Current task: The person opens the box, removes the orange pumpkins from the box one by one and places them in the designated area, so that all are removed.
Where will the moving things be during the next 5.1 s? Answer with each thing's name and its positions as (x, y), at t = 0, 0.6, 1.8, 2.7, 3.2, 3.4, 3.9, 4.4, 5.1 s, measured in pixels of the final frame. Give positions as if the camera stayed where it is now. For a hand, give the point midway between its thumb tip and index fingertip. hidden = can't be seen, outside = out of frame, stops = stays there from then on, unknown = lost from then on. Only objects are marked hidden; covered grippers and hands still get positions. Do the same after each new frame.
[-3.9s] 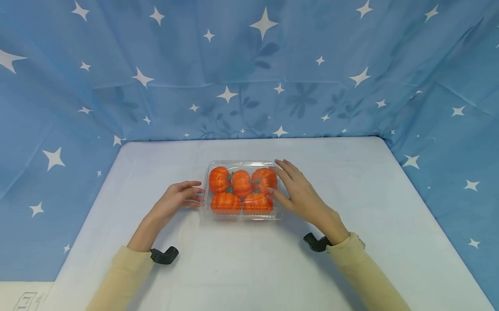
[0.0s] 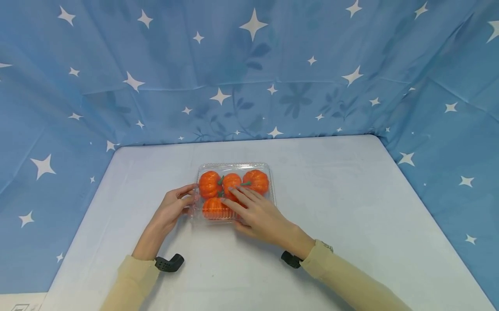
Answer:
clear plastic clamshell box: (234, 193) (233, 192) (232, 192) (232, 191) (232, 189) (231, 187) (231, 177) (231, 172) (230, 172)
right hand: (232, 211) (254, 204) (267, 203) (268, 199) (273, 179) (273, 167) (269, 145) (267, 138) (267, 145)

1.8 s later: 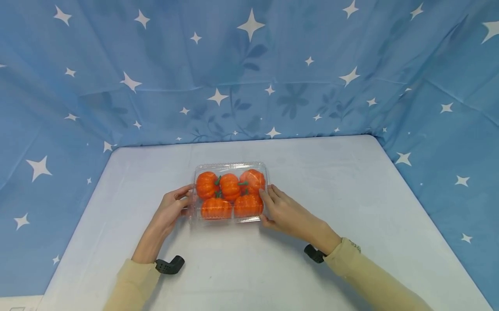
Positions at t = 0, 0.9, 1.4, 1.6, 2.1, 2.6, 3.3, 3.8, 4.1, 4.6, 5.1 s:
clear plastic clamshell box: (230, 193) (230, 192) (230, 190) (229, 188) (229, 178) (229, 173) (229, 173) (229, 177) (228, 182) (228, 185) (227, 186)
right hand: (265, 204) (266, 200) (270, 180) (271, 168) (267, 146) (265, 139) (265, 145) (265, 151) (263, 154) (263, 157) (267, 161)

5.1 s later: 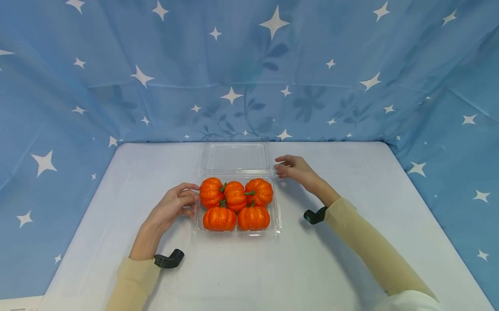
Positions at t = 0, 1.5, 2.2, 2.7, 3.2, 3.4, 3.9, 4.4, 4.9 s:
small orange pumpkin: (259, 193) (260, 191) (266, 189) (271, 186) (280, 178) (283, 176) (291, 172) (293, 168) (293, 163)
right hand: (279, 165) (265, 190) (272, 187) (279, 185) (288, 177) (292, 173) (300, 170) (302, 167) (302, 163)

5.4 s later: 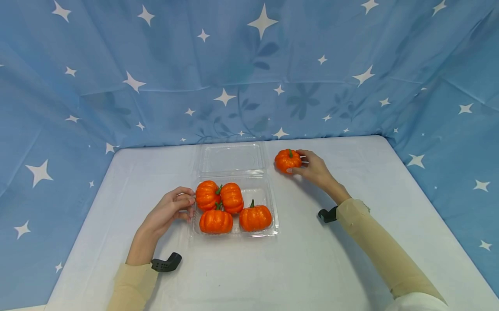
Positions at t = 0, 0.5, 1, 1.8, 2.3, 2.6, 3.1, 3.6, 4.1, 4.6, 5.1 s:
right hand: (298, 161) (298, 159) (301, 161) (278, 179) (262, 197) (258, 204) (256, 211) (254, 216) (254, 217) (255, 215) (258, 213)

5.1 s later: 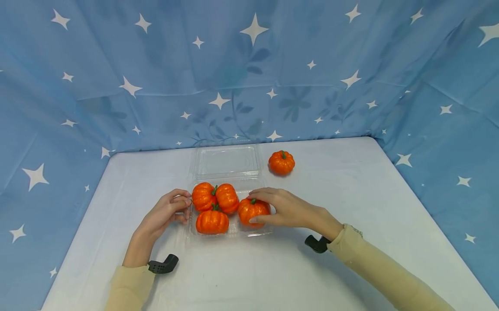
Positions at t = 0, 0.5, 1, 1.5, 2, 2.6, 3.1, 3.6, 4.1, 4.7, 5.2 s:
small orange pumpkin: (254, 213) (262, 206) (277, 197) (290, 191) (301, 185) (306, 176) (309, 169) (307, 166) stops
right hand: (253, 212) (263, 205) (278, 196) (290, 190) (303, 183) (309, 173) (313, 166) unknown

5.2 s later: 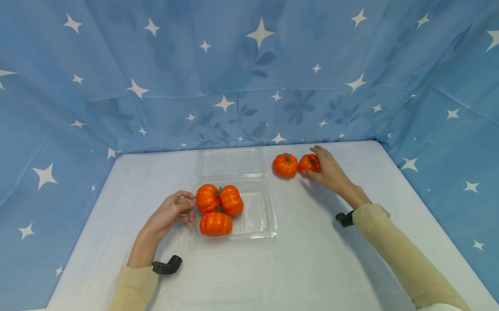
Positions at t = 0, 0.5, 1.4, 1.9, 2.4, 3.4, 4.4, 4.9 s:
right hand: (312, 161) (306, 160) (280, 169) (265, 182) (252, 191) (230, 199) (234, 200) (239, 195)

